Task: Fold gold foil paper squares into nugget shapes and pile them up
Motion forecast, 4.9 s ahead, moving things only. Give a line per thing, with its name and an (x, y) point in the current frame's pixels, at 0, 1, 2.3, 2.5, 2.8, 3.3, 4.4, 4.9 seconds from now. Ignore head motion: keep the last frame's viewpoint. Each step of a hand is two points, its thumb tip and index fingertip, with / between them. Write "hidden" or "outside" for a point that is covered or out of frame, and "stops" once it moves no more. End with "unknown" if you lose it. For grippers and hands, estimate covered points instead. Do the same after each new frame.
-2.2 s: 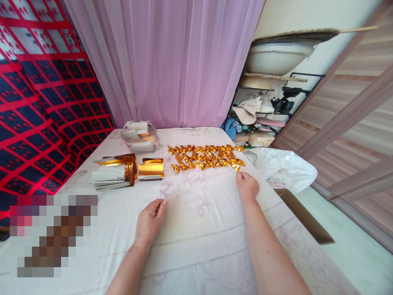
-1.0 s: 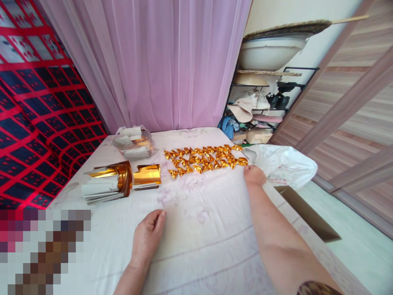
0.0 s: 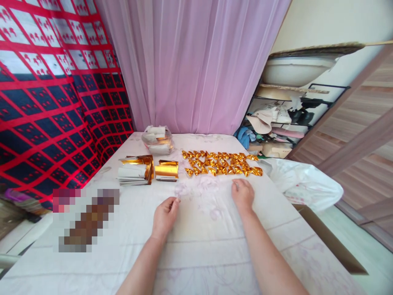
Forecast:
gold foil paper square: (167, 170) (166, 170) (190, 208) (190, 208) (191, 211) (192, 217) (194, 213) (196, 220)
left hand: (179, 200)/(179, 205) (157, 190)/(165, 196) (189, 214)/(191, 204) (190, 215)/(191, 204) (192, 217)/(191, 206) (189, 228)/(190, 212) (187, 222)/(189, 220) (190, 225)/(187, 203)
right hand: (235, 184)/(232, 181) (174, 181)/(171, 183) (199, 189)/(196, 182) (200, 194)/(195, 187) (201, 212)/(194, 209) (199, 238)/(194, 227) (202, 220)/(200, 221) (207, 220)/(209, 227)

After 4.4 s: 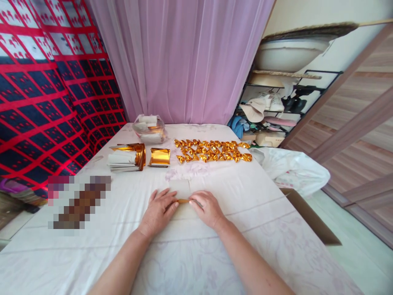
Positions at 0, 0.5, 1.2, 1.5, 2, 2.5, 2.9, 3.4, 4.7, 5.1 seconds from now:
left hand: (176, 203)/(179, 202) (178, 205)/(176, 185) (190, 218)/(193, 205) (191, 219)/(193, 206) (189, 220)/(192, 205) (189, 221)/(192, 204) (189, 220)/(192, 204) (189, 219)/(191, 204) (173, 195)/(173, 198) (173, 194)/(171, 199)
right hand: (190, 201)/(188, 202) (195, 201)/(196, 207) (196, 197)/(193, 192) (195, 197)/(190, 193) (194, 198)/(189, 195) (193, 199)/(189, 194) (194, 199)/(189, 194) (193, 193)/(192, 192) (186, 196)/(187, 198) (186, 195)/(188, 197)

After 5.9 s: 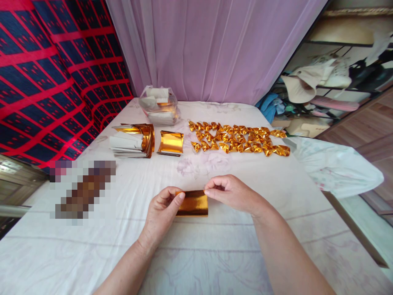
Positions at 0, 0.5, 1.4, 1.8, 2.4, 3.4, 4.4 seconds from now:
left hand: (186, 194)/(182, 198) (184, 197)/(184, 196) (185, 197)/(187, 191) (186, 198)/(189, 197) (187, 201)/(189, 195) (189, 206)/(189, 195) (190, 211)/(189, 194)
right hand: (207, 192)/(207, 198) (210, 192)/(209, 198) (207, 191)/(207, 195) (207, 191)/(200, 194) (203, 192)/(201, 196) (202, 208)/(201, 198) (201, 216)/(200, 197)

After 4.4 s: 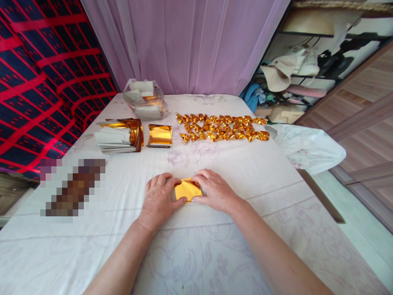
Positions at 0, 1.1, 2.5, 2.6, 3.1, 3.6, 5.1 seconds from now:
left hand: (182, 197)/(180, 183) (182, 196)/(180, 182) (183, 199)/(180, 183) (181, 199)/(180, 183) (177, 201)/(180, 184) (177, 200)/(180, 183) (187, 204)/(187, 198)
right hand: (193, 200)/(191, 184) (199, 189)/(193, 189) (201, 196)/(196, 193) (201, 196)/(196, 194) (199, 194)/(197, 194) (193, 199)/(196, 196) (192, 201)/(188, 188)

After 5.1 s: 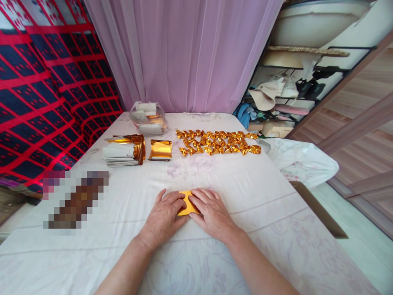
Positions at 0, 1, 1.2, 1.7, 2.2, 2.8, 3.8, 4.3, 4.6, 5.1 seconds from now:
left hand: (186, 216)/(186, 210) (182, 215)/(183, 211) (182, 215)/(183, 211) (185, 215)/(184, 210) (185, 216)/(183, 210) (182, 208)/(182, 211) (181, 203)/(179, 203) (185, 211)/(192, 205) (189, 223)/(193, 210) (191, 225)/(193, 210)
right hand: (191, 213)/(187, 200) (191, 216)/(187, 198) (193, 216)/(188, 197) (198, 214)/(195, 209) (195, 212)/(195, 210) (201, 206)/(199, 207) (198, 200)/(200, 204) stops

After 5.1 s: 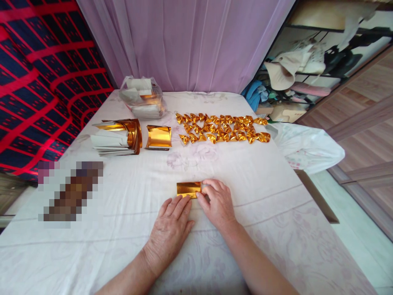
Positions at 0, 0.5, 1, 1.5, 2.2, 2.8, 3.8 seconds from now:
right hand: (199, 192)/(201, 197) (200, 192)/(202, 197) (199, 192)/(201, 197) (200, 191)/(202, 196) (199, 192)/(200, 194) (197, 194)/(200, 193) (198, 205)/(193, 193)

